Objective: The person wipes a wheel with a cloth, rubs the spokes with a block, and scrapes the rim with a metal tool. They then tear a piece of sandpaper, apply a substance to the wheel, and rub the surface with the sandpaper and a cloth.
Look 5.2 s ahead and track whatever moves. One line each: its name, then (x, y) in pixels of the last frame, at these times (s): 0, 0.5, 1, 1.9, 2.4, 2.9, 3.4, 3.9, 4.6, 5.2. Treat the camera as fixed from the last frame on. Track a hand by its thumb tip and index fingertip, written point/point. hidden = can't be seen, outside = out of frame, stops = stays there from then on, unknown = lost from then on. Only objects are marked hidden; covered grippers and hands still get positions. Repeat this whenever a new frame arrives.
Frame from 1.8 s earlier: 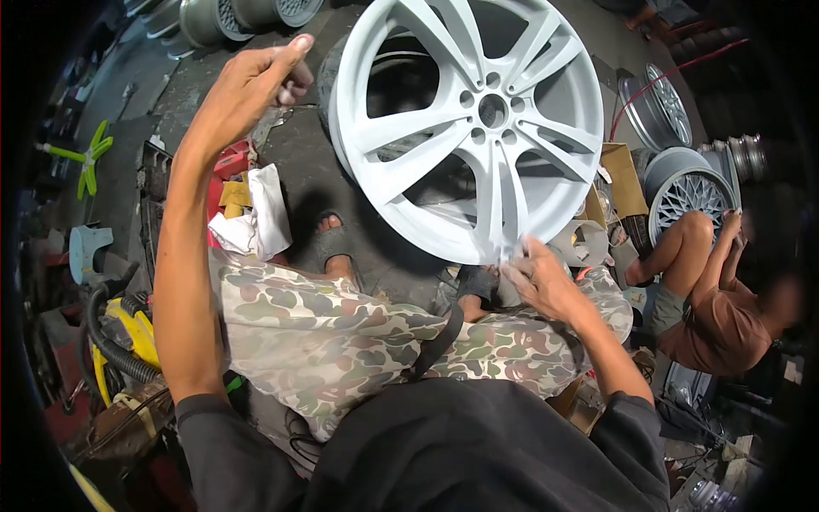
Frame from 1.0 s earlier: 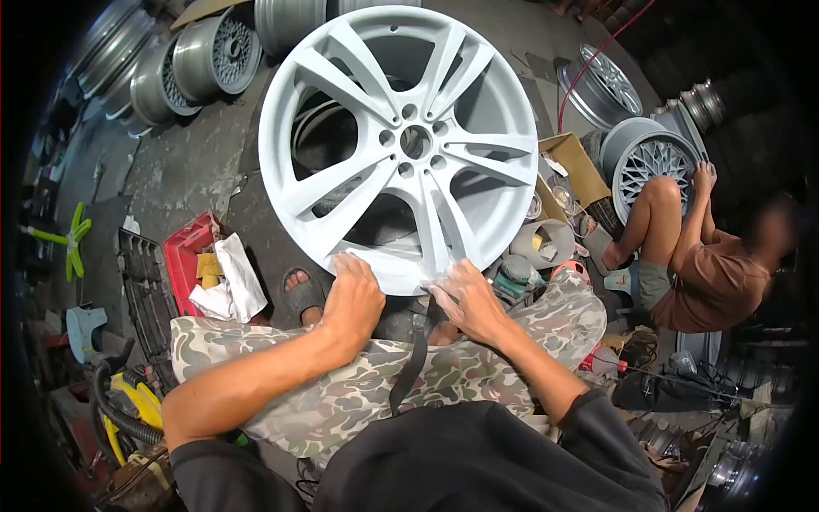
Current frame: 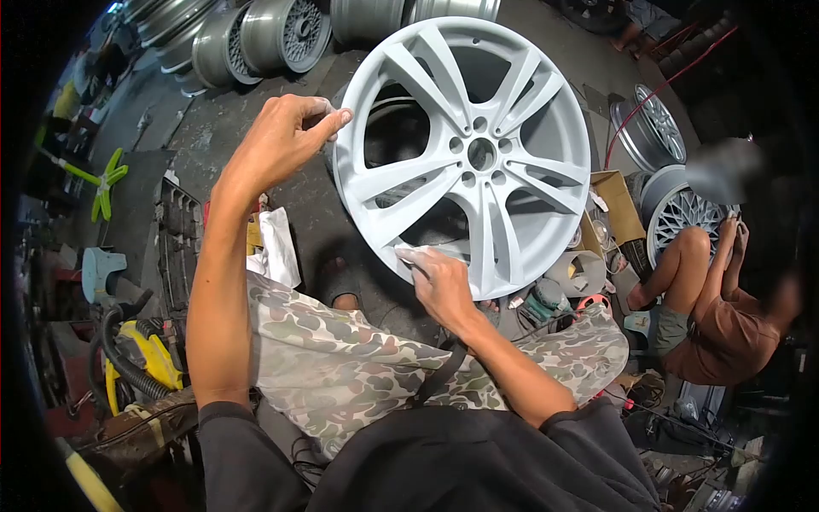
small folded piece of sandpaper: (407, 253) (434, 253) (416, 252) (404, 245) (421, 257) (425, 253) (408, 247) (406, 248) (411, 250) (406, 266)
left hand: (342, 116)/(322, 130) (328, 121)/(308, 136) (329, 122)/(310, 139) (331, 121)/(317, 129) (332, 124)/(315, 132) (326, 126)/(310, 141) (339, 124)/(322, 138) (338, 128)/(320, 139) (323, 130)/(309, 137) (343, 128)/(328, 132)
right hand: (419, 271)/(404, 256) (440, 259)/(428, 255) (427, 264)/(418, 254) (408, 252)/(404, 247) (428, 267)/(421, 253) (428, 264)/(421, 255) (412, 261)/(402, 248) (406, 256)/(397, 249) (402, 252)/(398, 249) (404, 283)/(401, 261)

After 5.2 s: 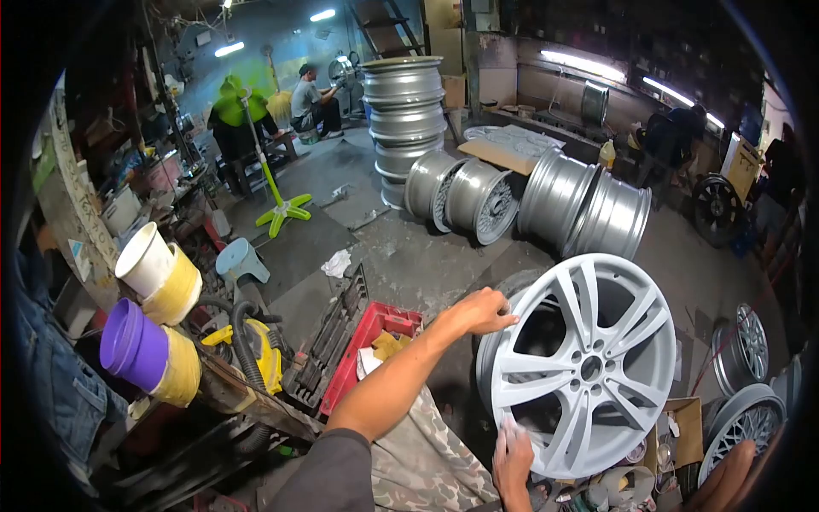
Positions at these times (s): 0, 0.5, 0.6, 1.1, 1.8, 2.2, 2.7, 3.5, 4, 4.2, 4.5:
small folded piece of sandpaper: (508, 425) (509, 425) (516, 458) (525, 465) (507, 437) (510, 451) (495, 420) (495, 390) (523, 405) (507, 401) (553, 380)
left hand: (517, 319)/(504, 316) (528, 315)/(517, 309) (521, 312)/(511, 307) (511, 301)/(500, 298) (503, 297)/(490, 299) (506, 298)/(489, 302) (511, 305)/(495, 307) (513, 308)/(498, 308) (506, 308)/(487, 310) stops
right hand: (501, 435)/(507, 420) (502, 450)/(504, 431) (519, 477)/(518, 460) (522, 473)/(518, 457) (510, 453)/(500, 435) (518, 465)/(507, 449) (502, 440)/(493, 423) (492, 413)/(492, 391) (522, 419)/(518, 402) (515, 412)/(514, 396) (542, 386)/(543, 377)

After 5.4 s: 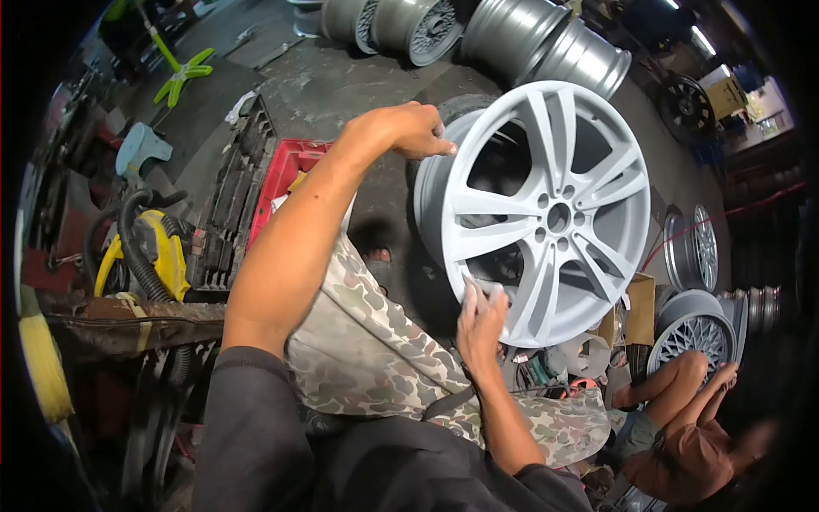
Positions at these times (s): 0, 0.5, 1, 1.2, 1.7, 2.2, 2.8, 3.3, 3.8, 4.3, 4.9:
small folded piece of sandpaper: (480, 289) (483, 270) (501, 269) (477, 270) (476, 274) (469, 297) (526, 349) (522, 327) (559, 298) (560, 296) (542, 293)
left hand: (456, 151)/(429, 147) (453, 152)/(426, 147) (463, 155)/(438, 149) (455, 139)/(426, 140) (447, 130)/(414, 135) (457, 131)/(429, 135) (493, 150)/(472, 144) (454, 331)/(463, 301) (510, 227)/(492, 218) (488, 136)/(450, 153) (501, 97)/(461, 112)
right hand: (471, 290)/(471, 280) (472, 268)/(470, 273) (507, 271)/(495, 275) (469, 266)/(467, 273) (468, 276)/(469, 268) (458, 309)/(462, 283) (517, 357)/(516, 341) (515, 334)/(517, 331) (557, 292)/(539, 306) (561, 288)/(543, 301) (538, 291)/(526, 300)

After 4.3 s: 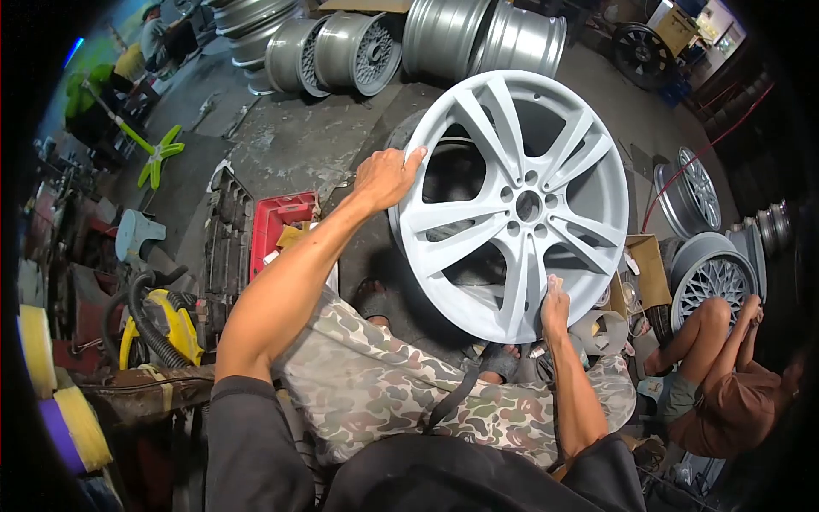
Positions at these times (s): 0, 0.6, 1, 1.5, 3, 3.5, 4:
small folded piece of sandpaper: (554, 282) (534, 284) (518, 240) (474, 304) (476, 324) (475, 326) (449, 304)
left hand: (427, 151)/(401, 176) (430, 109)/(401, 135) (320, 139)/(316, 180) (343, 132)/(341, 169) (511, 441)/(515, 430) (550, 511)/(556, 495) (521, 485)/(518, 467)
right hand: (552, 274)/(539, 292) (528, 283)/(520, 294) (509, 257)/(510, 248) (475, 320)/(471, 314) (469, 340)/(469, 316) (467, 339)/(467, 316) (445, 339)/(443, 313)

